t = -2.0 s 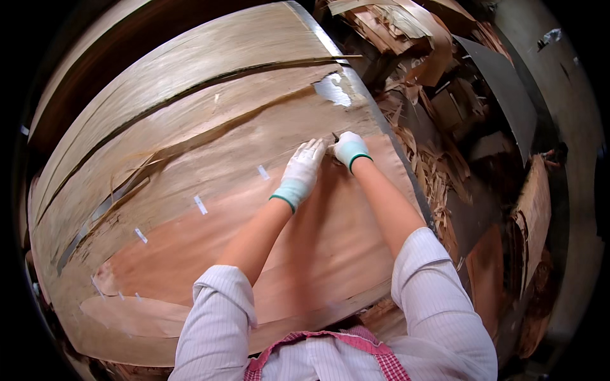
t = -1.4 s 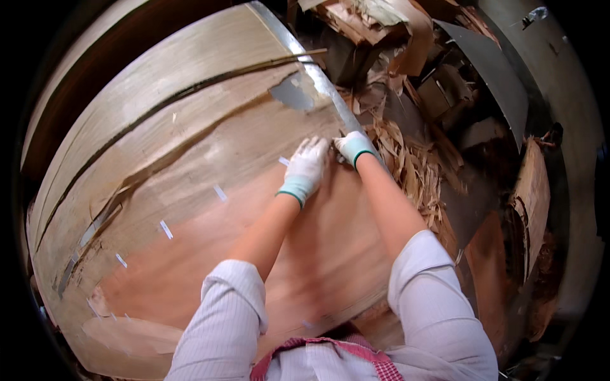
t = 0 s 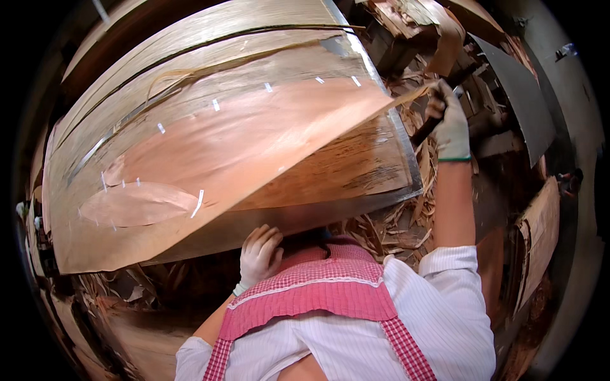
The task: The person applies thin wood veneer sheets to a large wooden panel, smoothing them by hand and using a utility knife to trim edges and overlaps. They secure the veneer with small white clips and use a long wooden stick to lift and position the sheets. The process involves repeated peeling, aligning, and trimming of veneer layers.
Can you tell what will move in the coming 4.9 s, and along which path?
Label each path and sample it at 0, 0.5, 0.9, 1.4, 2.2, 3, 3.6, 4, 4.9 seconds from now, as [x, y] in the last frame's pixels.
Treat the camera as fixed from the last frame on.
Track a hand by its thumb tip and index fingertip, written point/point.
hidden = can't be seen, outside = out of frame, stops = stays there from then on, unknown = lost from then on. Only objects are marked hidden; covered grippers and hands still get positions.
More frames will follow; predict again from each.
small dark utility knife: [425, 130] [460, 19] [478, 22] [469, 39] [462, 45] [449, 84] [434, 156] [460, 184] [476, 127]
large pale veneer sheet with taped patches: [219, 110] [141, 134] [123, 140] [118, 145] [123, 149] [149, 132] [197, 106] [222, 84] [222, 84]
bunch of torn brown veneer scraps: [343, 167] [265, 164] [241, 162] [230, 184] [260, 222] [283, 220] [320, 204] [318, 236] hidden
left hand: [276, 248]/[276, 233] [240, 194]/[241, 190] [190, 186]/[186, 176] [216, 229]/[214, 224] [149, 214]/[152, 218] [227, 330]/[224, 329] [285, 253]/[287, 247] [258, 285]/[258, 283] [378, 99]/[369, 94]
right hand: [444, 82]/[438, 85] outside outside [483, 9]/[472, 1] [471, 7]/outside [456, 52]/[449, 51] [449, 113]/[445, 117] [457, 186]/[455, 186] [474, 120]/[472, 123]

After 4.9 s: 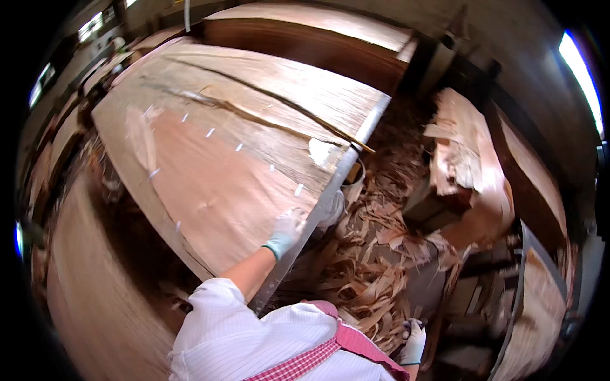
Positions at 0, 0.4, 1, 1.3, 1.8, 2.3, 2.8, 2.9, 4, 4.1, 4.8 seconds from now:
small dark utility knife: [410, 327] [417, 242] [356, 155] [345, 164] [367, 121] [362, 115] [360, 120] [360, 121] [362, 125] [357, 135] [467, 113]
long thin bamboo stick: [276, 97] [276, 97] [273, 88] [264, 94] [220, 124] [208, 174] [195, 174] [195, 176] [218, 181] [227, 177] [322, 200]
large pale veneer sheet with taped patches: [234, 129] [234, 129] [234, 129] [234, 129] [234, 129] [239, 122] [234, 113] [234, 114] [236, 130] stops
left hand: [302, 220]/[300, 211] [332, 209]/[328, 204] [355, 202]/[351, 201] [340, 172]/[335, 172] [295, 211]/[296, 215] [293, 244]/[297, 248] [272, 250]/[274, 249] [274, 249]/[275, 249] [307, 235]/[315, 235] [316, 223]/[320, 225] [423, 243]/[421, 251]
right hand: [415, 319]/[410, 320] [418, 234]/[417, 236] [356, 156]/[360, 153] [345, 169]/[342, 170] [363, 114]/[364, 118] [358, 111]/[358, 113] [355, 118]/[356, 119] [355, 118]/[357, 119] [358, 120]/[360, 124] [352, 131]/[352, 136] [477, 134]/[477, 139]

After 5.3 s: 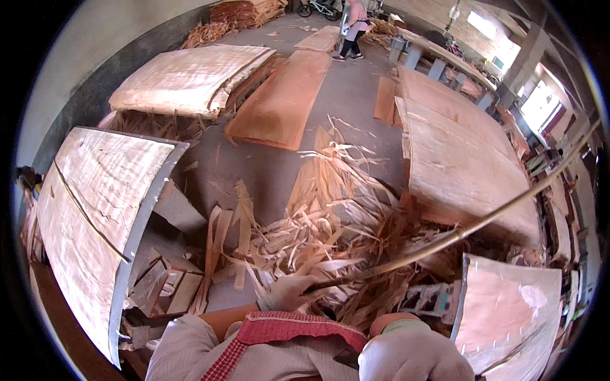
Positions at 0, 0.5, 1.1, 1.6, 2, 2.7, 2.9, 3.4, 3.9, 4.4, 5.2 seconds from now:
small dark utility knife: hidden hidden [295, 40] [287, 95] [288, 94] [285, 127] [282, 134] [295, 145] [301, 138] [248, 95] [287, 77]
long thin bamboo stick: [467, 231] [348, 75] [254, 48] [249, 60] [261, 71] [274, 76] [273, 93] [266, 121] [269, 114] hidden hidden
long reddish veneer sheet: [286, 97] [286, 97] [286, 97] [286, 97] [286, 97] [286, 97] [286, 97] [279, 121] [281, 107] [281, 83] [284, 58]
left hand: [320, 293]/[318, 284] [270, 185]/[268, 179] [236, 127]/[232, 133] [224, 117]/[219, 122] [220, 126]/[220, 129] [261, 95]/[258, 98] [255, 119]/[255, 120] [249, 144]/[249, 144] [250, 134]/[247, 138] [258, 133]/[255, 136] [281, 75]/[283, 79]
right hand: outside [334, 89]/[325, 75] [328, 35]/[316, 29] [288, 82]/[285, 85] [287, 86]/[285, 88] [282, 125]/[282, 128] [280, 132]/[282, 136] [293, 144]/[296, 147] [298, 137]/[300, 139] [249, 96]/[251, 97] [285, 76]/[289, 79]

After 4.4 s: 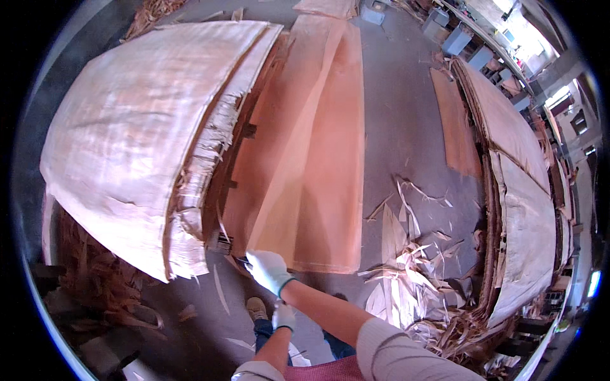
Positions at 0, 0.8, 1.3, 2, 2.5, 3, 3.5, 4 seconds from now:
small dark utility knife: [244, 260] [394, 273] outside hidden hidden hidden hidden hidden
long reddish veneer sheet: [305, 152] [343, 126] [480, 275] [500, 377] outside hidden hidden hidden
left hand: [289, 305]/[282, 307] [405, 345]/[409, 357] outside outside outside outside outside outside
right hand: [248, 264]/[252, 260] [390, 281]/[397, 275] outside unknown

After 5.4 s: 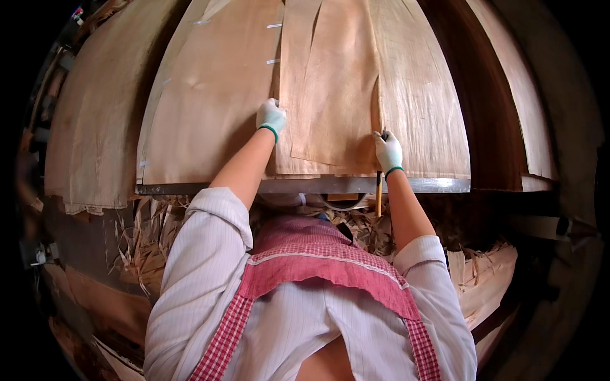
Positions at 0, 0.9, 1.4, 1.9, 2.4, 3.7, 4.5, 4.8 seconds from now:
small dark utility knife: [384, 136] [375, 138] [370, 135] [323, 123] [443, 134] [364, 143] [386, 200] [543, 309]
long thin bamboo stick: [377, 119] [374, 110] [374, 110] [374, 110] [374, 110] [352, 41] [229, 43] [234, 34]
long reddish veneer sheet: [329, 81] [326, 73] [325, 47] [327, 48] [349, 61] [342, 49] stops
left hand: [284, 110]/[280, 107] [303, 126]/[288, 117] [301, 141]/[288, 131] [299, 136]/[296, 136] [362, 197]/[358, 204] [333, 167]/[332, 164] [220, 164]/[211, 155] [342, 127]/[329, 109]
right hand: [374, 134]/[380, 140] [367, 142]/[374, 144] [361, 134]/[369, 135] [311, 124]/[322, 128] [434, 132]/[431, 133] [359, 143]/[360, 144] [359, 214]/[332, 211] [535, 333]/[535, 332]

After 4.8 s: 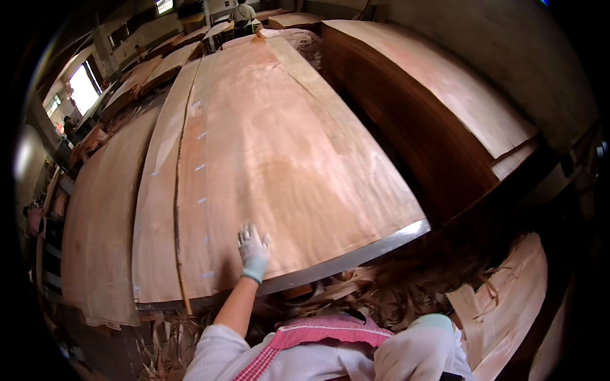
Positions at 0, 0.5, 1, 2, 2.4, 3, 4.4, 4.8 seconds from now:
small dark utility knife: [450, 376] [497, 185] [491, 138] [358, 102] [316, 70] [225, 112] [207, 198] [207, 144]
long reddish veneer sheet: [272, 171] [272, 171] [272, 171] [272, 171] [272, 171] [272, 171] [270, 201] [266, 174]
left hand: [261, 237]/[246, 226] [263, 231]/[241, 227] [304, 199]/[291, 193] [347, 147]/[338, 148] [329, 146]/[320, 149] [296, 147]/[290, 155] [224, 273]/[220, 282] [214, 206]/[203, 206]
right hand: outside [562, 252]/[552, 256] [487, 140]/[481, 144] [363, 102]/[365, 105] [320, 70]/[319, 70] [228, 106]/[225, 108] [209, 195]/[206, 196] [208, 153]/[206, 154]

